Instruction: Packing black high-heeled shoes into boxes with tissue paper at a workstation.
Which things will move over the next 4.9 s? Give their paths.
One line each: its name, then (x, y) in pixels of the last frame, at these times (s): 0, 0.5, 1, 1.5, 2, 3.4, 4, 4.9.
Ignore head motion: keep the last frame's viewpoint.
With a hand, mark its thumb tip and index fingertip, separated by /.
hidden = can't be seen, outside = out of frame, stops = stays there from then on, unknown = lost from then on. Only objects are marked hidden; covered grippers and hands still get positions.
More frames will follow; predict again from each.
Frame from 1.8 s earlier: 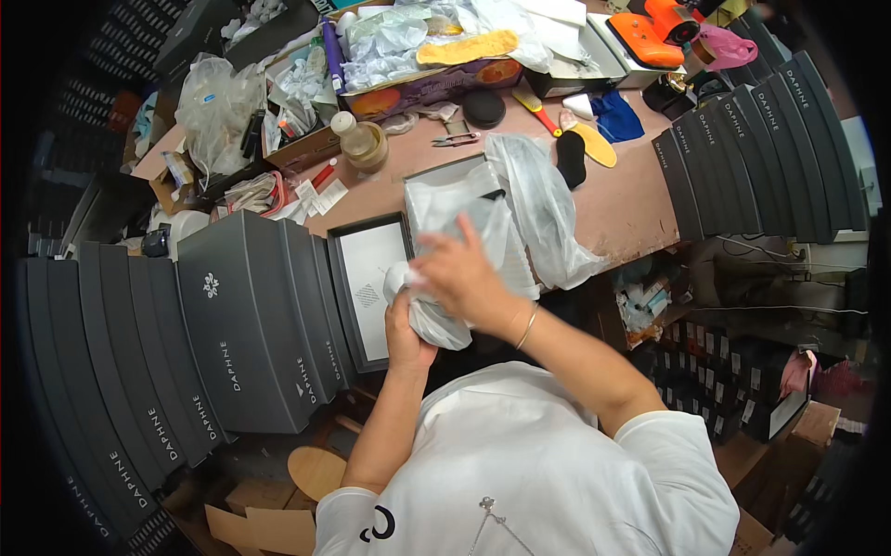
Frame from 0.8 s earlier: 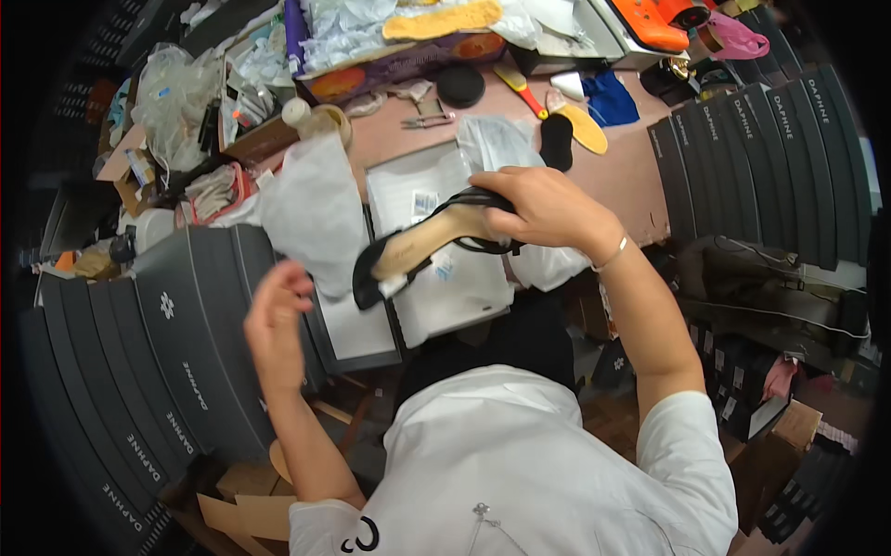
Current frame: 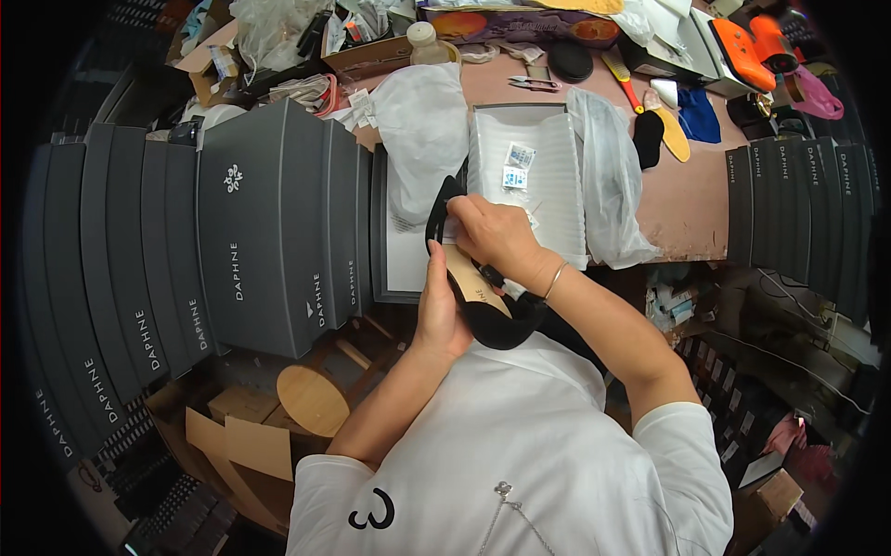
black high-heeled shoe: (471, 275) (478, 238) (470, 254) (430, 228) (442, 248) (496, 244) (484, 230) (503, 246)
crumpled tissue wad: (451, 228) (530, 127) stops
white foam toe insert: hidden hidden hidden (530, 175) (530, 175) (516, 174) (471, 223) hidden
left hand: (427, 241)/(477, 243) (419, 226)/(475, 226) (411, 231)/(464, 222) (392, 231)/(438, 211) (407, 258)/(439, 227) (438, 229)/(482, 223) (467, 246)/(476, 244) (476, 234)/(500, 239)
right hand: (464, 228)/(460, 213) (474, 215)/(462, 205) (464, 232)/(463, 222) (424, 251)/(428, 225) (409, 235)/(425, 229) (534, 175)/(530, 165) (503, 197)/(508, 172) (494, 196)/(473, 152)

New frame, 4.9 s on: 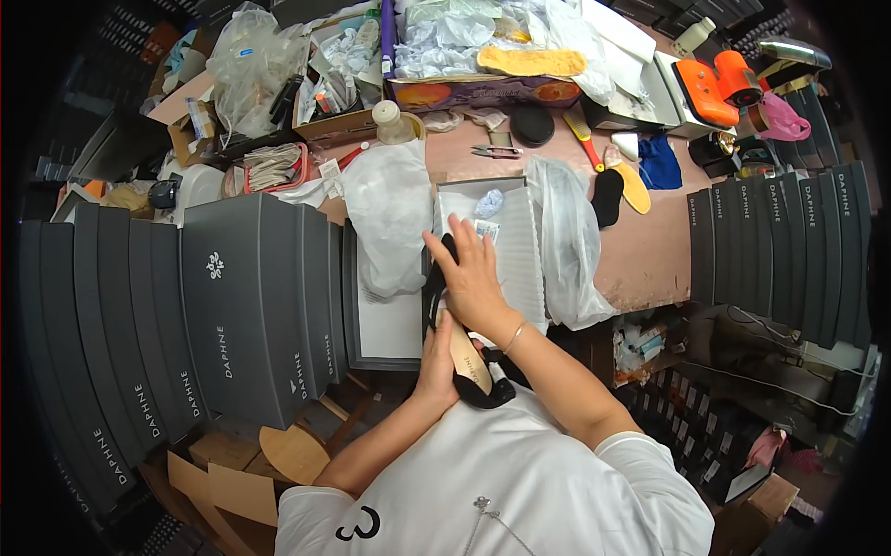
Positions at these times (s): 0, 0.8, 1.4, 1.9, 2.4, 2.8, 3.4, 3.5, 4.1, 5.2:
black high-heeled shoe: (462, 341) (443, 332) (371, 283) (367, 304) stops
black high-heeled shoe: hidden hidden hidden hidden hidden hidden (551, 274) (541, 232) (469, 330) (436, 292)
white fabric shoe bag: (569, 239) (569, 239) (558, 239) (572, 251) (472, 296) (450, 262) (427, 202) (436, 249) (506, 290) (506, 290)
crumpled tissue wad: (489, 203) (436, 291) hidden hidden hidden hidden hidden hidden hidden hidden
crumpled tissue wad: hidden hidden hidden hidden hidden hidden hidden (525, 227) (465, 339) (485, 215)
white foam toe insert: hidden hidden hidden hidden hidden hidden (558, 266) (574, 254) (501, 300) hidden
translucent toe shaper: hidden hidden hidden hidden hidden hidden (535, 256) (551, 242) (485, 317) (429, 263)
left hand: (441, 312)/(464, 313) (425, 306)/(455, 307) (413, 310)/(386, 273) (490, 259)/(509, 256) (402, 262)/(441, 250) (434, 290)/(442, 254) (257, 167)/(298, 121) (312, 274)/(350, 233) (457, 281)/(484, 295) (396, 271)/(443, 267)
right hand: (458, 274)/(436, 235) (445, 314)/(449, 286) (562, 263)/(581, 220) (597, 261)/(592, 249) (540, 396)/(532, 384) (482, 328)/(490, 282) (557, 286)/(553, 254) (571, 267)/(570, 242) (522, 306)/(502, 255) (439, 280)/(444, 255)

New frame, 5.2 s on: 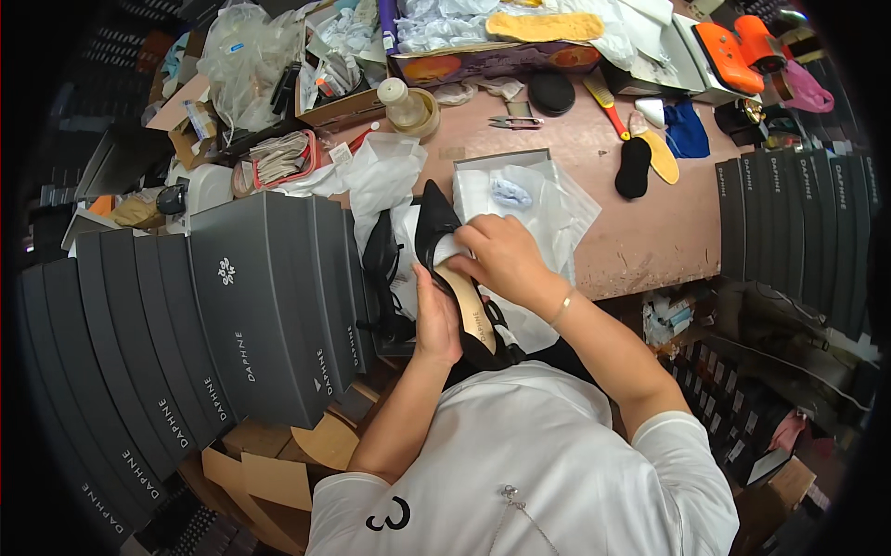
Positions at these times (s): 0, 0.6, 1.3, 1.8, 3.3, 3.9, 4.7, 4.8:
black high-heeled shoe: (457, 281) (442, 309) (441, 310) (468, 338) (472, 313) (465, 305) (488, 260) (488, 260)
crumpled tissue wad: (510, 192) (510, 192) (510, 192) (510, 192) (510, 192) (451, 280) (482, 237) (480, 237)
translucent toe shaper: (448, 250) (512, 209) (512, 209) hidden (454, 284) hidden hidden hidden
left hand: (413, 262)/(463, 254) (394, 312)/(435, 284) (410, 266)/(424, 253) (416, 315)/(472, 300) (447, 292)/(483, 288) (430, 285)/(477, 283) (388, 293)/(360, 266) (386, 294)/(358, 267)
right hand: (459, 268)/(463, 241) (396, 307)/(427, 299) (406, 342)/(425, 307) (477, 235)/(483, 212) (458, 280)/(437, 239) (471, 305)/(470, 288) (493, 231)/(494, 196) (497, 234)/(494, 200)

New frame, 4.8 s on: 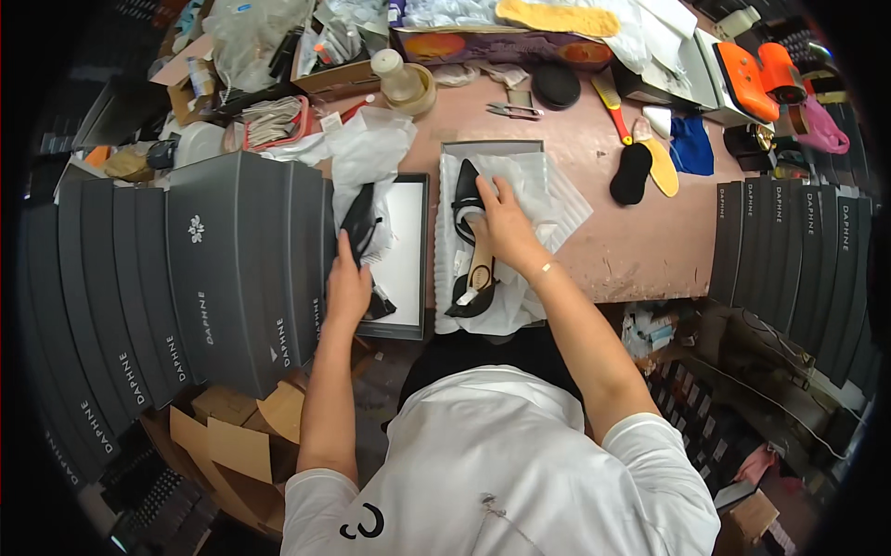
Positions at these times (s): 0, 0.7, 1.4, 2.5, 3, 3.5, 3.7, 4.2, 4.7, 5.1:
black high-heeled shoe: (362, 247) (369, 265) (376, 321) (455, 179) (401, 292) (382, 289) (360, 290) (366, 339) (387, 243) (413, 218)
black high-heeled shoe: (472, 243) (496, 216) (470, 281) (486, 222) (486, 222) (486, 222) (486, 222) (486, 222) (486, 222) (500, 227)
black oblong sponge: (629, 174) (629, 174) (629, 174) (552, 89) (471, 230) (413, 297) (473, 219) (396, 413) (613, 196) (581, 233)
crumpled tissue wad: (466, 218) (482, 191) hidden hidden hidden hidden hidden hidden hidden hidden
left hand: (362, 263)/(337, 232) (394, 284)/(404, 258) (403, 307)/(412, 294) (470, 224)/(467, 210) (432, 289)/(436, 269) (407, 300)/(410, 281) (395, 296)/(396, 279) (341, 253)/(400, 274) (384, 220)/(383, 231) (492, 214)/(479, 200)
right hand: (485, 218)/(487, 182) (509, 252)/(491, 228) (468, 300)/(455, 281) (555, 123)/(547, 91) (491, 265)/(461, 241) (428, 320)/(389, 309) (499, 255)/(459, 226) (426, 415)/(391, 407) (621, 194)/(625, 178) (594, 231)/(589, 215)

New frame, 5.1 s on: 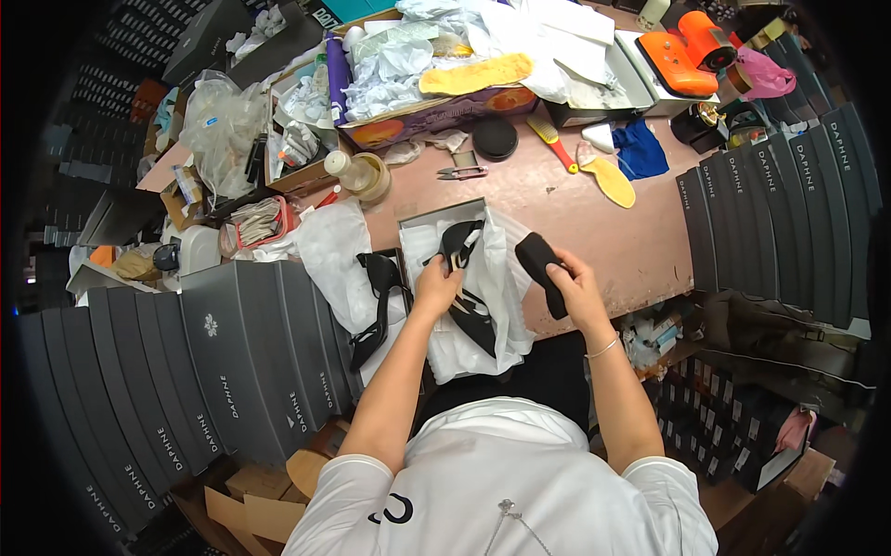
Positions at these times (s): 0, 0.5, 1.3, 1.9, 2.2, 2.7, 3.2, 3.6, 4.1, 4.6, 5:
black high-heeled shoe: (466, 285) (392, 332) (430, 318) (568, 297) (618, 342) (558, 319) (376, 340) (577, 353) (525, 442) (555, 400) (557, 365)
white fabric shoe bag: (490, 313) (490, 313) (490, 313) (490, 313) (467, 303) (438, 278) (438, 278) (438, 278) (457, 305) (499, 325) (509, 300)
black oblong sponge: (542, 271) (559, 261) (480, 234) (534, 167) stops
left hand: (460, 274)/(448, 264) (358, 291)/(396, 282) (448, 349)/(427, 339) (459, 272)/(464, 224) (435, 238)/(440, 233) (473, 354)/(468, 293) (408, 347)/(427, 338) (448, 381)/(422, 341) (432, 270)/(443, 241) (441, 327)/(446, 315) (470, 302)/(477, 285)
right hand: (548, 268)/(542, 254) (567, 262)/(557, 246) (501, 256)/(481, 240) (564, 387)/(547, 320) (635, 394)/(580, 343) (524, 408)/(546, 326) (499, 453)/(523, 368) (628, 425)/(594, 386) (608, 482)/(568, 449) (614, 396)/(573, 380) (629, 377)/(591, 365)

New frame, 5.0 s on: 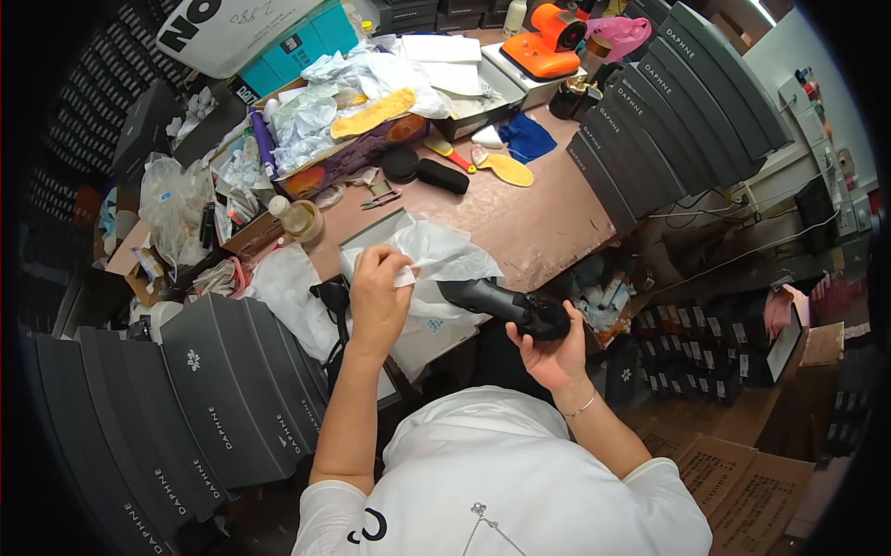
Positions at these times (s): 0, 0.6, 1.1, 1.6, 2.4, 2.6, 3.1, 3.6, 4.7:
black high-heeled shoe: (336, 322) (336, 322) (336, 322) (336, 322) (412, 306) (409, 295) (416, 377) (416, 332) hidden
black high-heeled shoe: (498, 303) (488, 244) hidden hidden hidden hidden hidden hidden hidden
white fabric shoe bag: (290, 292) (290, 292) (290, 292) (290, 292) (312, 303) (303, 276) (332, 342) (344, 350) (378, 337)
white fabric shoe bag: (439, 264) (483, 224) (516, 229) (502, 193) (468, 192) stops
left hand: (407, 272)/(407, 255) (512, 327)/(517, 309) (536, 321)/(549, 301) (359, 337)/(335, 322) (290, 271)/(283, 271) (323, 313)/(320, 322) (349, 367)/(337, 352) (312, 336)/(307, 334) (314, 391)/(330, 364)
right hand: (570, 297)/(531, 298) (513, 243)/(482, 226) (535, 251)/(516, 240) (474, 250)/(470, 231) (480, 326)/(488, 327) (506, 293)/(495, 316) (458, 355)/(471, 362) (476, 308)/(447, 318) (391, 399)/(376, 386)

